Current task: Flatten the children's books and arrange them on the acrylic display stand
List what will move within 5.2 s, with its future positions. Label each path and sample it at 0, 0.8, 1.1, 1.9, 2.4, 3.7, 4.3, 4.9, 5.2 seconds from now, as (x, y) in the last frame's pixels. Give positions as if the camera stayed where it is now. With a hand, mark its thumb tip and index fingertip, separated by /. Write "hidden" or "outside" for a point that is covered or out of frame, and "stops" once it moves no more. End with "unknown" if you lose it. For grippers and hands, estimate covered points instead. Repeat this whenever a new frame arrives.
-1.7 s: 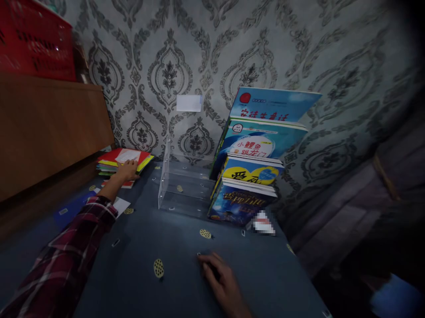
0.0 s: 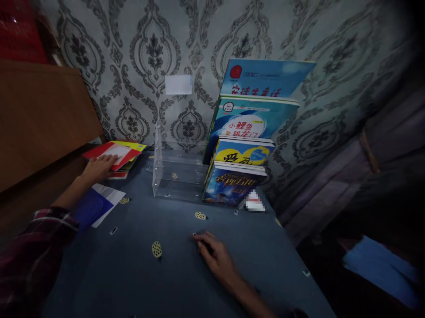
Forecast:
red children's picture book: (112, 155) (108, 176) (105, 188) (114, 199) (107, 209) (184, 253) (184, 252) (187, 251) (187, 251)
left hand: (113, 169)/(118, 157) (101, 196)/(111, 183) (95, 205)/(111, 193) (105, 213)/(107, 192) (93, 212)/(91, 204) (172, 233)/(177, 221) (182, 237)/(185, 225) (177, 234)/(177, 221) (176, 234)/(175, 220)
right hand: (198, 240)/(190, 241) (198, 241)/(191, 242) (197, 242)/(191, 242) (128, 205)/(125, 203) (128, 217)/(129, 214) (212, 247)/(209, 239) (195, 245)/(188, 229) (196, 239)/(200, 218) (196, 239)/(200, 218)

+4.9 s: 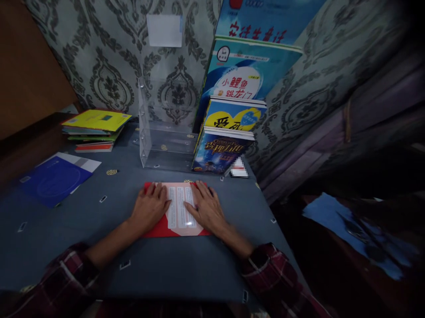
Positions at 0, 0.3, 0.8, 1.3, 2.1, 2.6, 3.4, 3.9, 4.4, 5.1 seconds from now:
left hand: (167, 199)/(167, 188) (167, 199)/(165, 188) (160, 196)/(158, 188) (139, 203)/(151, 192) (143, 196)/(149, 189) (131, 227)/(142, 218) (143, 229)/(148, 225) (147, 219)/(147, 209) (153, 205)/(151, 191) (153, 205)/(152, 188)
right hand: (185, 202)/(189, 185) (185, 202)/(189, 185) (188, 201)/(190, 186) (189, 200)/(190, 186) (139, 243)/(132, 235) (142, 238)/(135, 233) (143, 216)/(136, 208) (147, 200)/(141, 189) (154, 199)/(148, 187) (193, 198)/(187, 185)

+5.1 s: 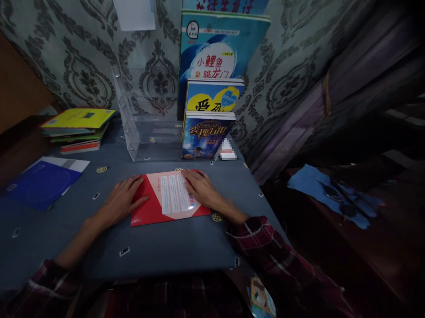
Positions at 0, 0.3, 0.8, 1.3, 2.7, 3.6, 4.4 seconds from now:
left hand: (146, 195)/(144, 180) (146, 194)/(143, 178) (164, 197)/(172, 194) (198, 229)/(204, 215) (200, 192)/(201, 180) (155, 191)/(155, 175) (161, 216)/(167, 193)
right hand: (185, 184)/(179, 173) (193, 180)/(185, 171) (197, 178)/(188, 171) (198, 179)/(187, 170) (201, 173)/(194, 162) (190, 186)/(187, 176) (176, 207)/(174, 185)

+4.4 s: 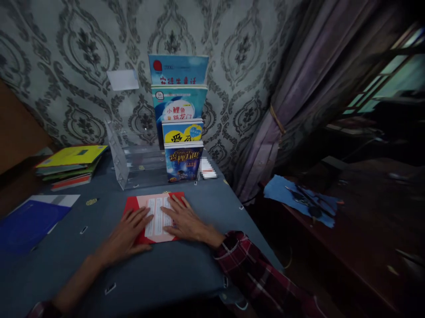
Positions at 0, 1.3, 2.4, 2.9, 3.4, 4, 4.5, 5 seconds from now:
left hand: (149, 243)/(154, 217) (149, 235)/(150, 228) (140, 193)/(136, 204) (156, 195)/(149, 200) (173, 200)/(177, 195) (174, 201)/(178, 194) (180, 208)/(182, 202) (194, 223)/(192, 216)
right hand: (163, 230)/(161, 208) (173, 234)/(164, 222) (180, 219)/(174, 219) (184, 213)/(184, 209) (183, 202)/(175, 193) (179, 199)/(174, 188) (184, 196)/(176, 190) (188, 199)/(181, 198)

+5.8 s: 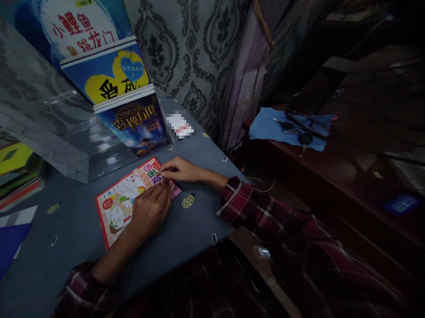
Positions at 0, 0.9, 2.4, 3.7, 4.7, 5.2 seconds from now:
left hand: (169, 193)/(172, 190) (173, 198)/(176, 190) (170, 195)/(170, 180) (173, 198)/(174, 188) (165, 206)/(179, 194) (162, 203)/(172, 189)
right hand: (160, 175)/(159, 180) (162, 175)/(157, 179) (160, 165)/(147, 161) (182, 194)/(167, 188) (191, 198)/(174, 194) (187, 194)/(173, 189)

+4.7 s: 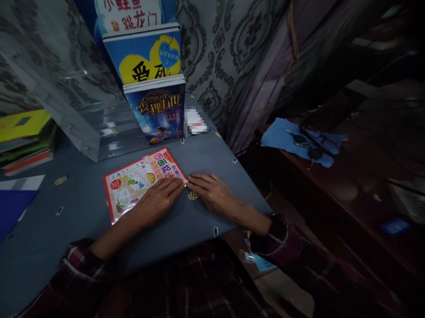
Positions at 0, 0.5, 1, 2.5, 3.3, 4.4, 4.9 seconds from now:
left hand: (172, 195)/(188, 186) (169, 191)/(180, 180) (166, 191)/(178, 179) (169, 204)/(171, 189) (164, 211)/(166, 196) (142, 227)/(143, 209) (119, 230)/(122, 216)
right hand: (198, 192)/(182, 185) (194, 187)/(181, 180) (194, 187)/(178, 178) (178, 198)/(168, 186) (173, 202)/(163, 192) (153, 217)/(141, 209) (131, 219)/(121, 217)

